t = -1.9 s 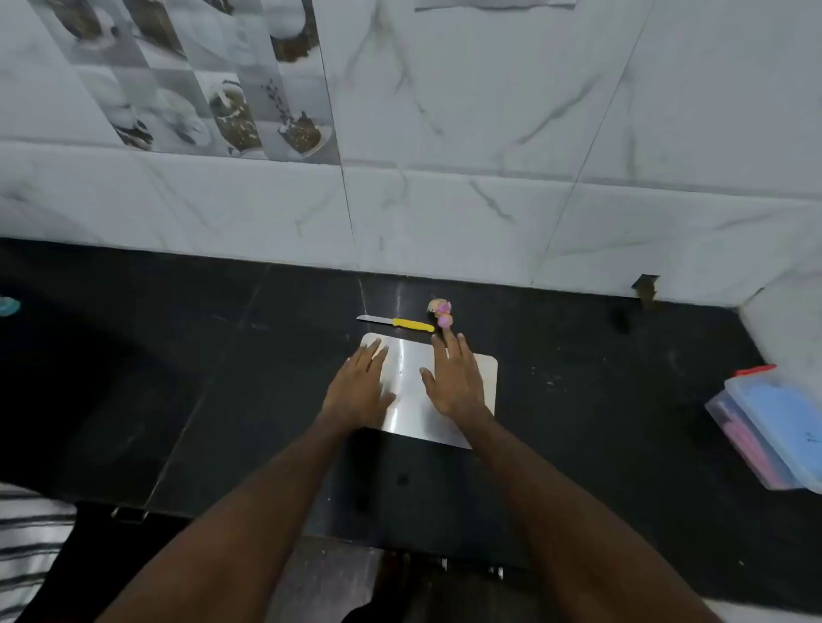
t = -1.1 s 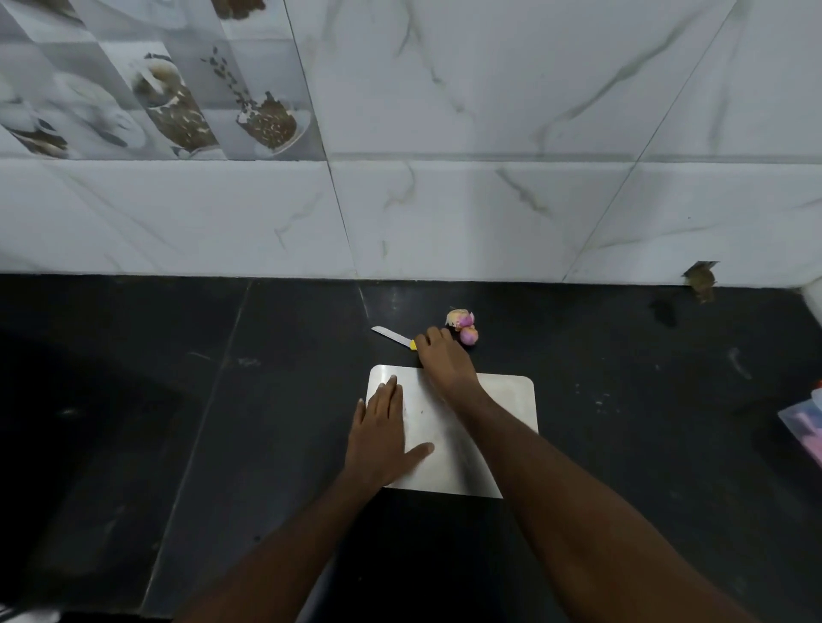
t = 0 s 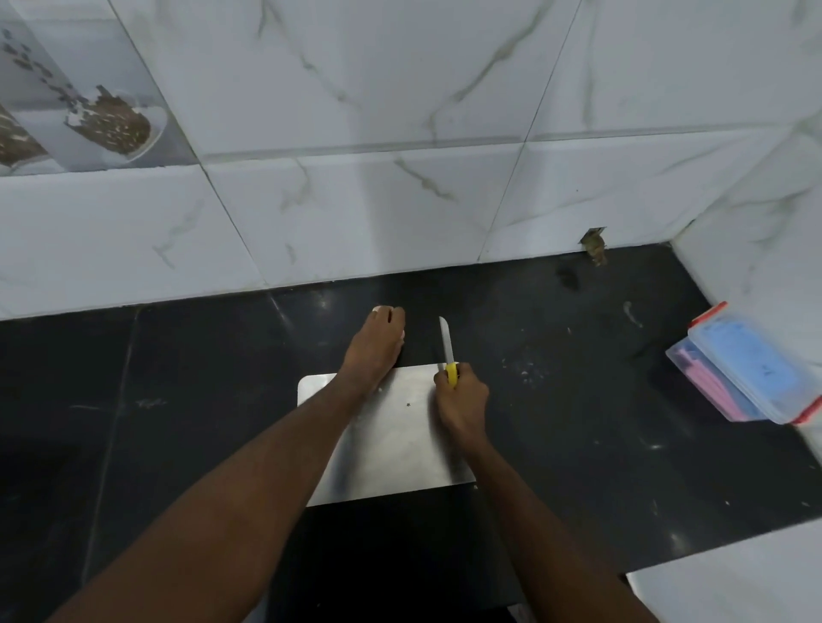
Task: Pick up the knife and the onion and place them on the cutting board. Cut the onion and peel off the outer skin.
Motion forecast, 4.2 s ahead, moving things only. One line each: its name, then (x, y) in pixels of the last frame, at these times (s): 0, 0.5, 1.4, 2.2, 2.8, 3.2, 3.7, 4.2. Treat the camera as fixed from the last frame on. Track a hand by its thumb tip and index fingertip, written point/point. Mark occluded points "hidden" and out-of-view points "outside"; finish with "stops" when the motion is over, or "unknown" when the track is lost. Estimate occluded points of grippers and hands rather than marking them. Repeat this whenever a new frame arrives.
yellow-handled knife: (451, 362) (433, 417) (414, 426) (415, 428) (410, 415) (416, 442) (421, 460) (433, 450)
small pink onion: (400, 371) (403, 415) stops
left hand: (397, 331)/(398, 324) (405, 418)/(403, 400) (398, 415)/(394, 404) (403, 418)/(399, 402) (401, 416)/(400, 404) (403, 416)/(399, 407) (395, 420)/(399, 395) (408, 425)/(393, 405)
right hand: (444, 372)/(447, 381) (435, 425)/(437, 439) (414, 434)/(426, 438) (416, 437)/(430, 434) (414, 428)/(422, 431) (420, 458)/(427, 461) (432, 484)/(433, 480) (436, 463)/(443, 462)

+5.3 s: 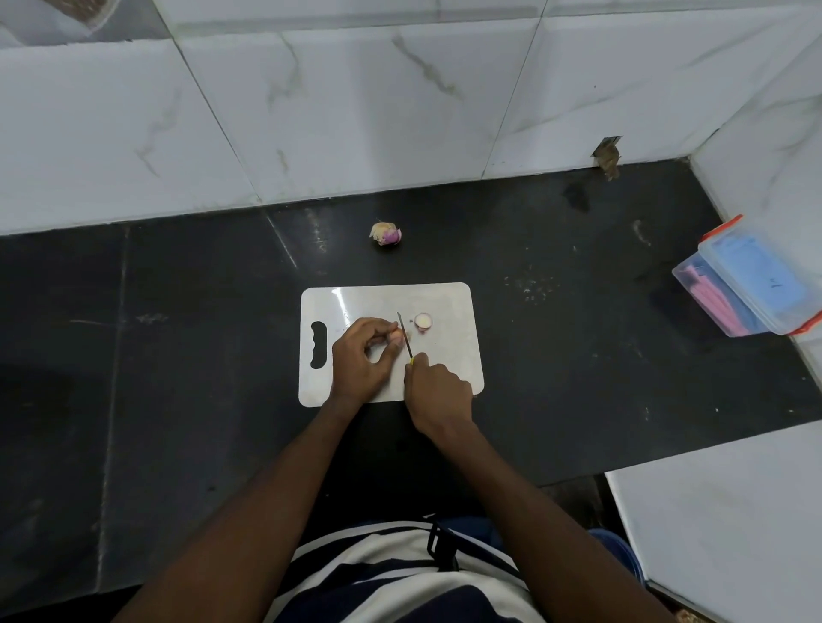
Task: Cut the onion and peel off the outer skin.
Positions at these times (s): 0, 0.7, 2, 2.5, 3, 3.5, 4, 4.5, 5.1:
yellow-handled knife: (411, 356) (414, 380) (447, 348) (429, 328) (431, 322) (424, 325) (432, 328) (444, 323) (441, 331)
small pink onion: (394, 337) (394, 334) (380, 331) (411, 324) (416, 325) (411, 330) (412, 334) (411, 329) (391, 337)
round cut onion end: (423, 321) (423, 321) (436, 300) stops
left hand: (398, 336)/(393, 329) (395, 335)/(393, 320) (384, 338)/(381, 320) (411, 330)/(413, 312) (416, 327)/(418, 310) (416, 332)/(421, 318) (420, 334)/(419, 319) (418, 336)/(410, 299) (415, 332)/(411, 325)
right hand: (411, 364)/(422, 368) (425, 402)/(427, 398) (447, 356)/(455, 367) (436, 337)/(435, 355) (437, 329)/(441, 332) (431, 332)/(439, 350) (434, 333)/(440, 359) (445, 328)/(434, 350) (439, 337)/(426, 354)

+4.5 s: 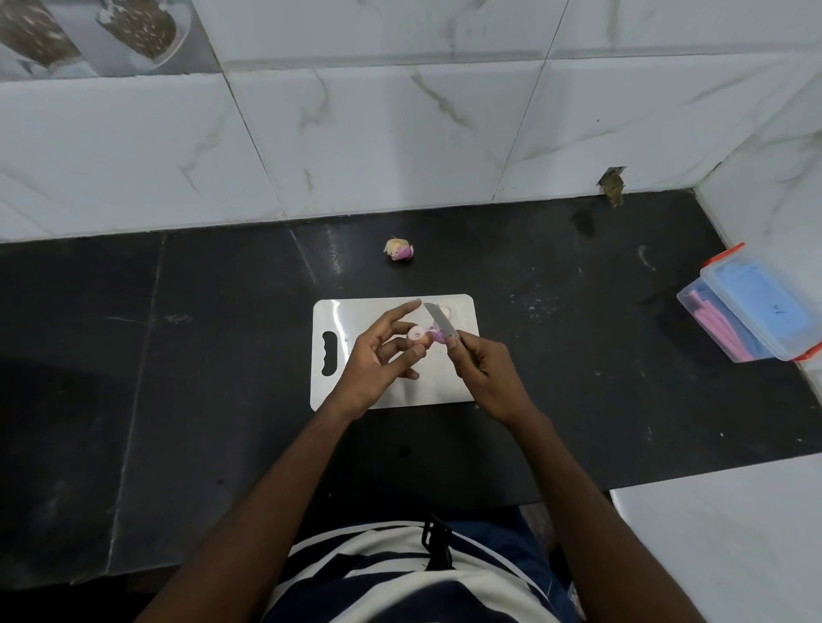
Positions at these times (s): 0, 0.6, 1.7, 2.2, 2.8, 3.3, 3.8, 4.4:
yellow-handled knife: (448, 329) (445, 337) (452, 308) (455, 318) (457, 315) (425, 310) (467, 301) (518, 296)
small pink onion: (417, 335) (398, 342) (396, 333) (390, 335) (378, 336) stops
onion skin scraps: (437, 335) (432, 345) (434, 311) (422, 317) (422, 317) (429, 319) (464, 308) (494, 316)
left hand: (423, 342)/(418, 307) (421, 337)/(417, 331) (398, 334)/(398, 317) (396, 340)/(393, 325) (382, 337)/(375, 324) (389, 337)/(380, 319) (387, 341)/(378, 325) (386, 342)/(376, 327)
right hand: (449, 334)/(438, 354) (443, 342)/(430, 358) (450, 309)/(447, 336) (444, 332)/(453, 331) (462, 335)/(454, 311) (425, 315)/(426, 307) (465, 310)/(471, 307) (504, 297)/(515, 294)

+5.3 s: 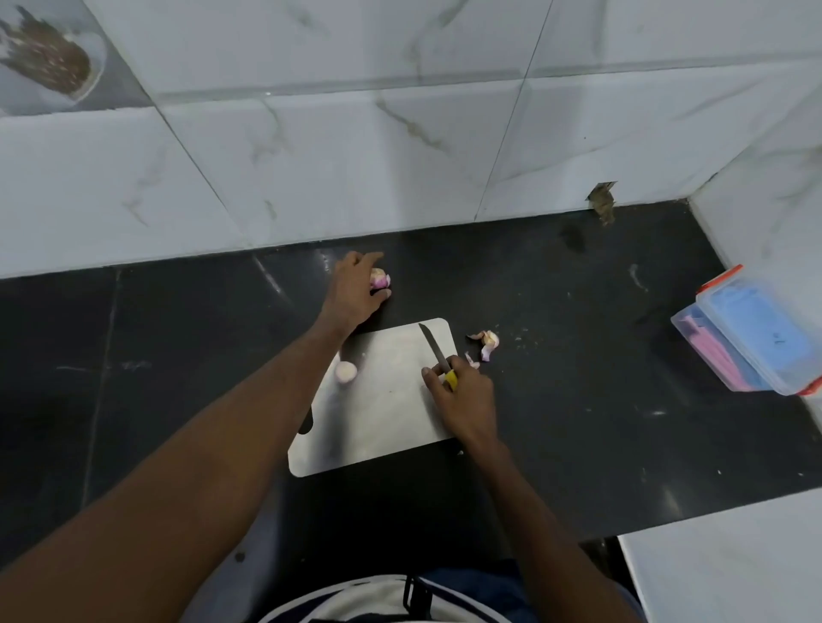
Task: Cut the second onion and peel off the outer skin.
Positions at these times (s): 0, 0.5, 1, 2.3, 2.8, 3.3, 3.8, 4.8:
yellow-handled knife: (446, 366) (447, 349) (444, 353) (534, 334) (552, 339) (562, 336) (574, 344) (470, 341)
purple onion with tan skin: (379, 279) (401, 351) (404, 376) (493, 339) (520, 348) (513, 339) (530, 338) (438, 351)
loose papery onion peel: hidden hidden hidden (466, 340) (498, 322) (488, 350) (493, 342) hidden
left hand: (388, 293)/(379, 258) (420, 367)/(410, 341) (420, 380)/(409, 366) (477, 349)/(477, 339) (505, 336)/(501, 312) (493, 341)/(497, 334) (494, 338)/(483, 309) (442, 362)/(433, 335)
right hand: (427, 370)/(435, 378) (418, 344)/(425, 336) (426, 364)/(428, 369) (492, 352)/(496, 342) (515, 360)/(527, 338) (514, 358)/(526, 337) (526, 346)/(534, 344) (473, 345)/(473, 372)

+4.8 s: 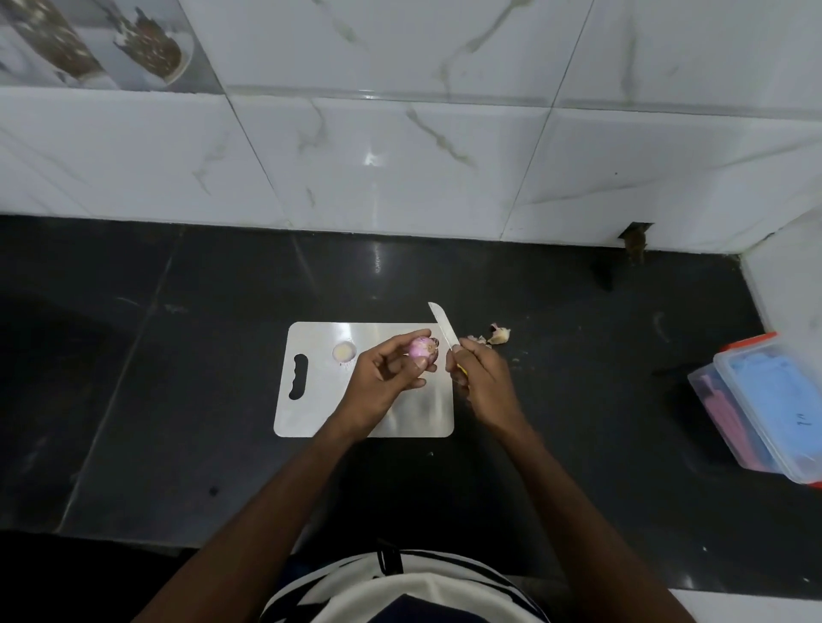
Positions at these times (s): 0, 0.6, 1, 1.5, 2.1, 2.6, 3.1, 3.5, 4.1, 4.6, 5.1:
yellow-handled knife: (453, 344) (441, 375) (419, 372) (401, 371) (402, 371) (394, 352) (396, 364) (404, 385) (406, 385) (454, 380) (431, 384)
purple onion with tan skin: (423, 348) (390, 361) (399, 361) (385, 361) (389, 357) (386, 355) (385, 355) (388, 354) (381, 352) (375, 347) (394, 362)
round cut onion end: hidden hidden hidden hidden hidden hidden hidden (402, 353) (402, 353) (459, 348) (467, 346)
left hand: (421, 358)/(421, 332) (400, 371)/(389, 345) (394, 363)/(390, 338) (384, 364)/(384, 349) (389, 360)/(387, 346) (385, 357)/(385, 345) (382, 354)/(389, 353) (382, 351)/(386, 345) (387, 360)/(375, 343) (376, 360)/(369, 337) (397, 366)/(389, 351)
right hand: (455, 348)/(450, 374) (440, 381)/(444, 399) (418, 384)/(426, 385) (402, 382)/(412, 387) (403, 383)/(412, 385) (396, 370)/(405, 369) (403, 383)/(404, 380) (413, 404)/(416, 403) (415, 403)/(415, 401) (452, 404)/(455, 400) (431, 390)/(440, 401)

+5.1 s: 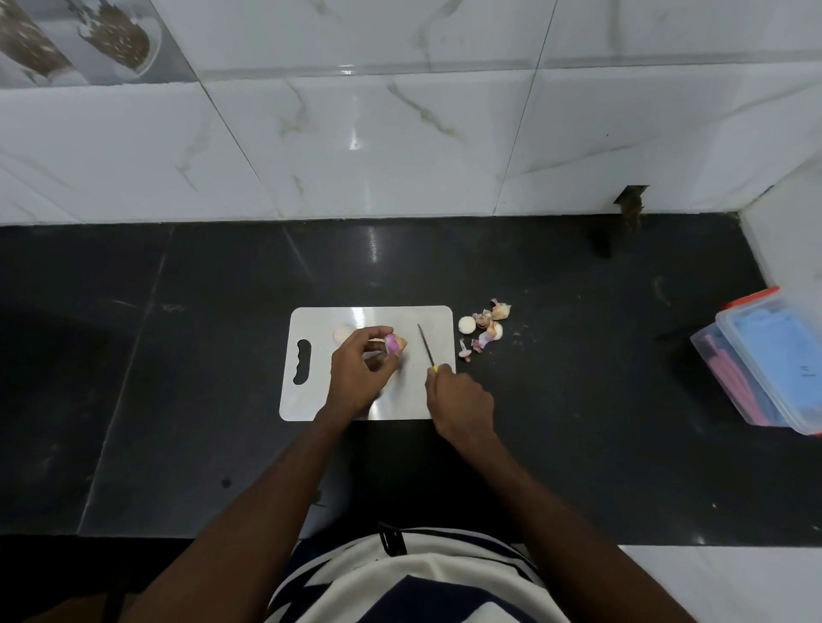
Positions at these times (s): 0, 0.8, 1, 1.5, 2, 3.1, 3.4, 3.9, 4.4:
yellow-handled knife: (433, 364) (406, 359) (400, 340) (399, 349) (400, 356) (427, 357) (407, 351) (395, 327) (390, 324)
purple onion with tan skin: (394, 344) (392, 341) (391, 340) (387, 338) (385, 338) (395, 348) (386, 335) (381, 331) (379, 339)
left hand: (397, 347)/(389, 333) (394, 345)/(391, 330) (390, 346)/(389, 329) (387, 347)/(383, 327) (385, 347)/(381, 328) (398, 362)/(388, 323) (394, 347)/(385, 319) (383, 332)/(384, 315) (388, 355)/(391, 330)
right hand: (433, 369)/(443, 379) (408, 369)/(419, 374) (404, 358)/(412, 358) (408, 369)/(410, 363) (409, 374)/(411, 370) (425, 363)/(420, 373) (404, 349)/(388, 362) (400, 336)/(398, 364) (396, 336)/(396, 356)

